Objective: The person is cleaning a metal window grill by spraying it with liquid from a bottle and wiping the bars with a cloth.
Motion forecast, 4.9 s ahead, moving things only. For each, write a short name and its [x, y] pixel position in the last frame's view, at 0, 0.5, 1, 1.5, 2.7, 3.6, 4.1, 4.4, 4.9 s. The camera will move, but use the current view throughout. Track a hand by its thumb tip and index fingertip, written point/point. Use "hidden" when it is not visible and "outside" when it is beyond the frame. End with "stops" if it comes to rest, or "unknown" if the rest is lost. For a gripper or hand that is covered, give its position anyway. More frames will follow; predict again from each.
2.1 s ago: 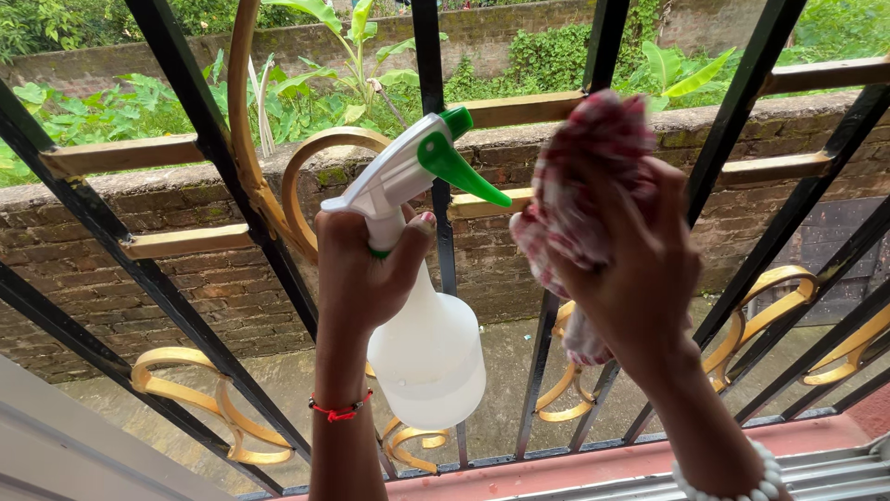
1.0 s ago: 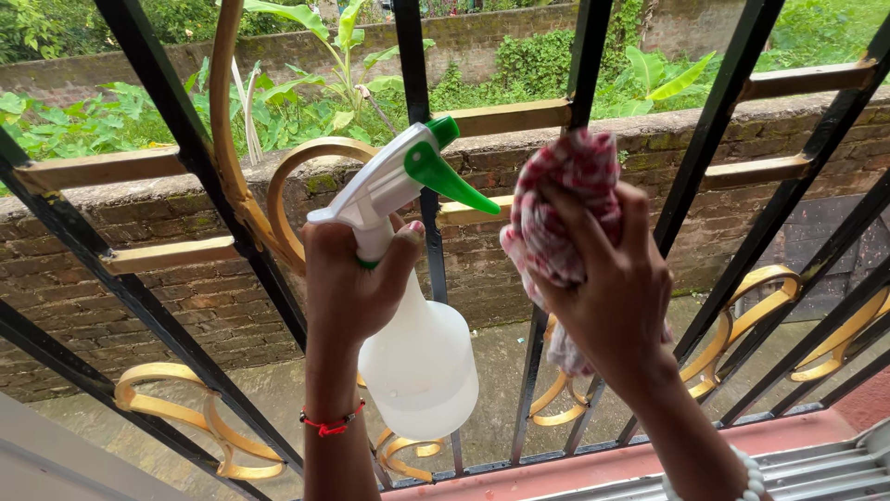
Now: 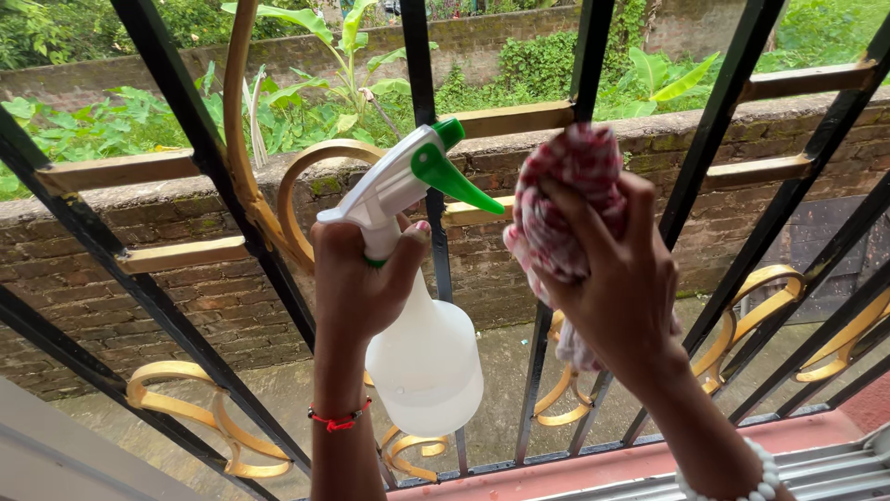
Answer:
red and white checkered cloth: [567, 216] [565, 280] [570, 233] [588, 268] [576, 209] [582, 183] [569, 246] [554, 296] [548, 369]
right hand: [515, 254]/[544, 184] [539, 327]/[550, 257] [521, 269]/[552, 201] [548, 304]/[578, 239] [514, 248]/[555, 177] [533, 234]/[573, 149] [542, 283]/[556, 214] [534, 329]/[539, 270] [524, 408]/[529, 342]

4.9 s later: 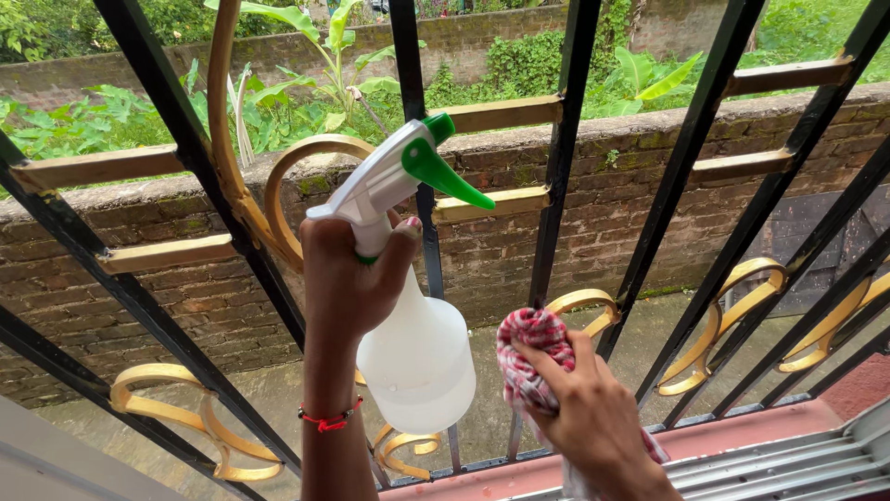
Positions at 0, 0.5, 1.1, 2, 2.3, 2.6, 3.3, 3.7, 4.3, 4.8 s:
red and white checkered cloth: [535, 362] [547, 242] [530, 343] [533, 286] [537, 302] [537, 264] [559, 221] [541, 248] [551, 262] [546, 238]
right hand: [512, 401]/[516, 335] [501, 268]/[572, 185] [512, 384]/[507, 331] [525, 325]/[519, 252] [517, 330]/[518, 252] [517, 293]/[517, 216] [511, 245]/[534, 171] [509, 283]/[530, 203] [510, 296]/[541, 220] [497, 259]/[540, 189]

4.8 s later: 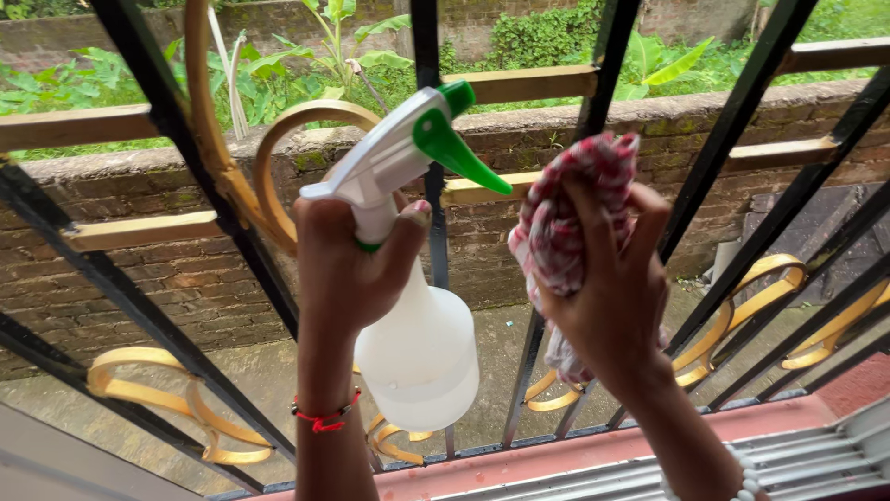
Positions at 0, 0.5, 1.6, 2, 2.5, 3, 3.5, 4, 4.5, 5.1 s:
white spray bottle with green trigger: [409, 298] [421, 295] [481, 345] [488, 346] [504, 349] [503, 349] [501, 350] [502, 354] [501, 354] [482, 357]
red and white checkered cloth: [572, 230] [567, 260] [562, 320] [590, 318] [577, 349] [574, 339] [588, 312] [627, 331] [655, 319] [633, 305]
left hand: [420, 205]/[409, 225] [426, 215]/[411, 226] [489, 322]/[469, 259] [499, 319]/[480, 294] [508, 323]/[489, 312] [507, 324]/[486, 311] [506, 324]/[485, 311] [506, 327]/[486, 314] [505, 328]/[484, 310] [476, 335]/[453, 299]
right hand: [515, 251]/[570, 176] [535, 297]/[571, 219] [538, 333]/[584, 306] [564, 337]/[610, 299] [556, 371]/[586, 330] [553, 359]/[579, 325] [567, 327]/[596, 285] [595, 351]/[630, 318] [628, 339]/[655, 317] [607, 319]/[631, 286]

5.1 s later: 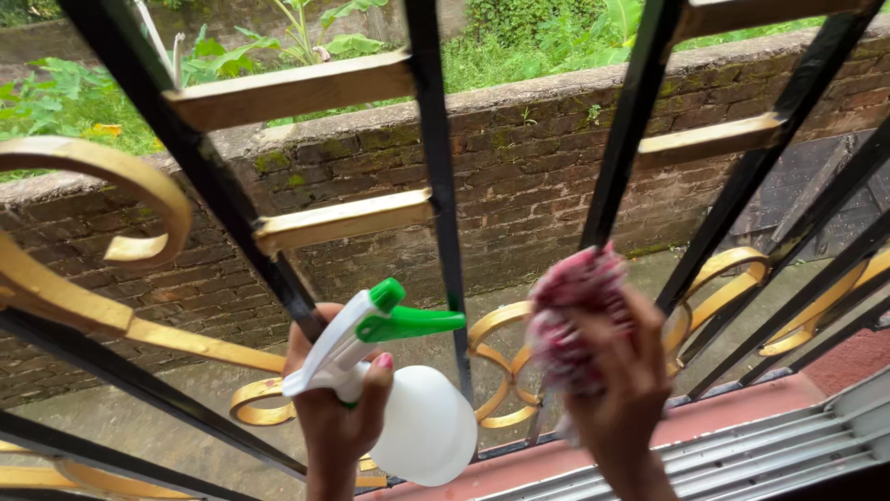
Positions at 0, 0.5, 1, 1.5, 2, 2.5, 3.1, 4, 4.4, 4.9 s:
white spray bottle with green trigger: [389, 387] [371, 387] [364, 375] [360, 379] [357, 376] [361, 376] stops
red and white checkered cloth: [577, 323] [565, 325] [562, 338] [556, 349] [555, 337] [575, 288] [563, 341] [495, 395] [668, 320] [565, 354]
left hand: [384, 360]/[357, 318] [361, 357]/[327, 309] [350, 337]/[319, 295] [347, 341]/[317, 294] [343, 339]/[310, 290] [346, 338]/[314, 288] [350, 335]/[327, 302] [347, 335]/[319, 295] [352, 332]/[328, 303] [353, 335]/[329, 299]
right hand: [549, 339]/[573, 300] [527, 357]/[548, 315] [530, 378]/[536, 334] [532, 394]/[533, 344] [521, 375]/[537, 327] [539, 327]/[573, 273] [552, 362]/[555, 311] [496, 425]/[494, 372] [620, 336]/[686, 300] [536, 387]/[575, 335]

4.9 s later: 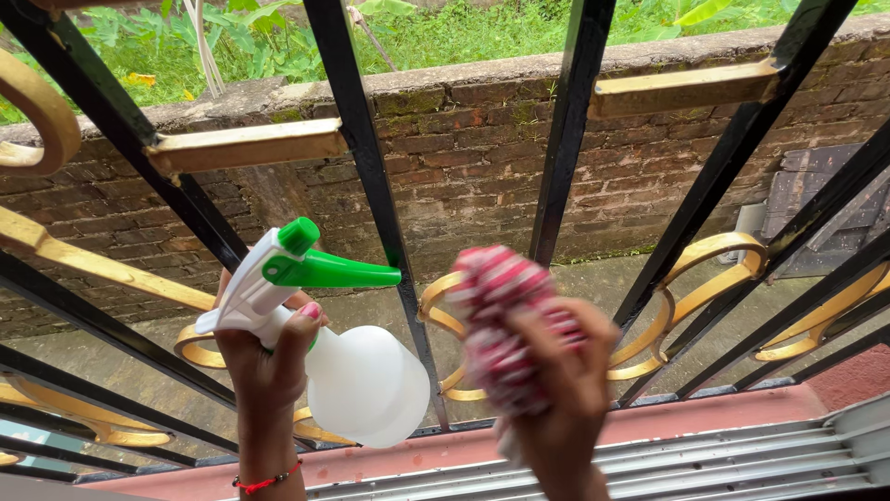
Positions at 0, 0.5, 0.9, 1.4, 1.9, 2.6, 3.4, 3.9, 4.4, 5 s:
red and white checkered cloth: [512, 331] [462, 362] [592, 326] [444, 377] [554, 323] [578, 334] [503, 310] [605, 356] [562, 303] [540, 273]
left hand: [311, 307]/[289, 273] [308, 306]/[283, 269] [312, 307]/[293, 277] [307, 306]/[286, 267] [307, 305]/[287, 270] [315, 305]/[286, 265] [316, 308]/[289, 266] [317, 309]/[287, 261] [325, 305]/[314, 285] [325, 306]/[295, 266]
right hand: [485, 363]/[519, 312] [446, 389]/[453, 341] [571, 331]/[623, 299] [437, 407]/[443, 362] [528, 344]/[554, 301] [569, 328]/[636, 338] [468, 354]/[508, 307] [616, 342]/[644, 322] [579, 300]/[646, 316] [451, 330]/[502, 273]

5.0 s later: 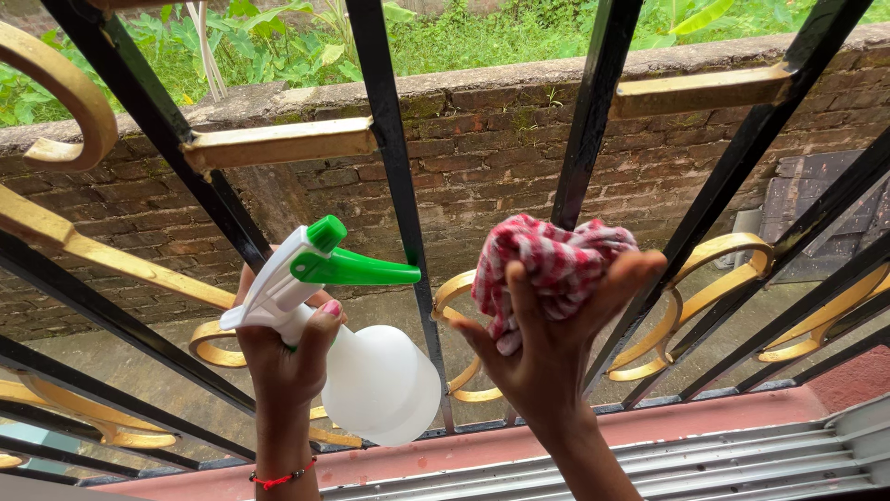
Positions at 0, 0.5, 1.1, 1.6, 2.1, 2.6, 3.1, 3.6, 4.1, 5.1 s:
red and white checkered cloth: [545, 271] [537, 292] [580, 190] [547, 269] [546, 274] [556, 227] [544, 283] [559, 211] [549, 244] [549, 246]
left hand: [332, 304]/[302, 264] [329, 306]/[299, 257] [331, 303]/[303, 268] [327, 302]/[296, 253] [330, 306]/[302, 257] [328, 301]/[306, 261] [323, 303]/[297, 258] [325, 300]/[291, 252] [328, 299]/[297, 258] [319, 299]/[287, 254]
right hand: [457, 328]/[508, 270] [507, 324]/[511, 272] [552, 206]/[553, 154] [523, 293]/[523, 236] [519, 297]/[516, 241] [525, 256]/[523, 194] [517, 298]/[512, 250] [526, 226]/[524, 175] [518, 263]/[516, 216] [511, 259]/[513, 218]

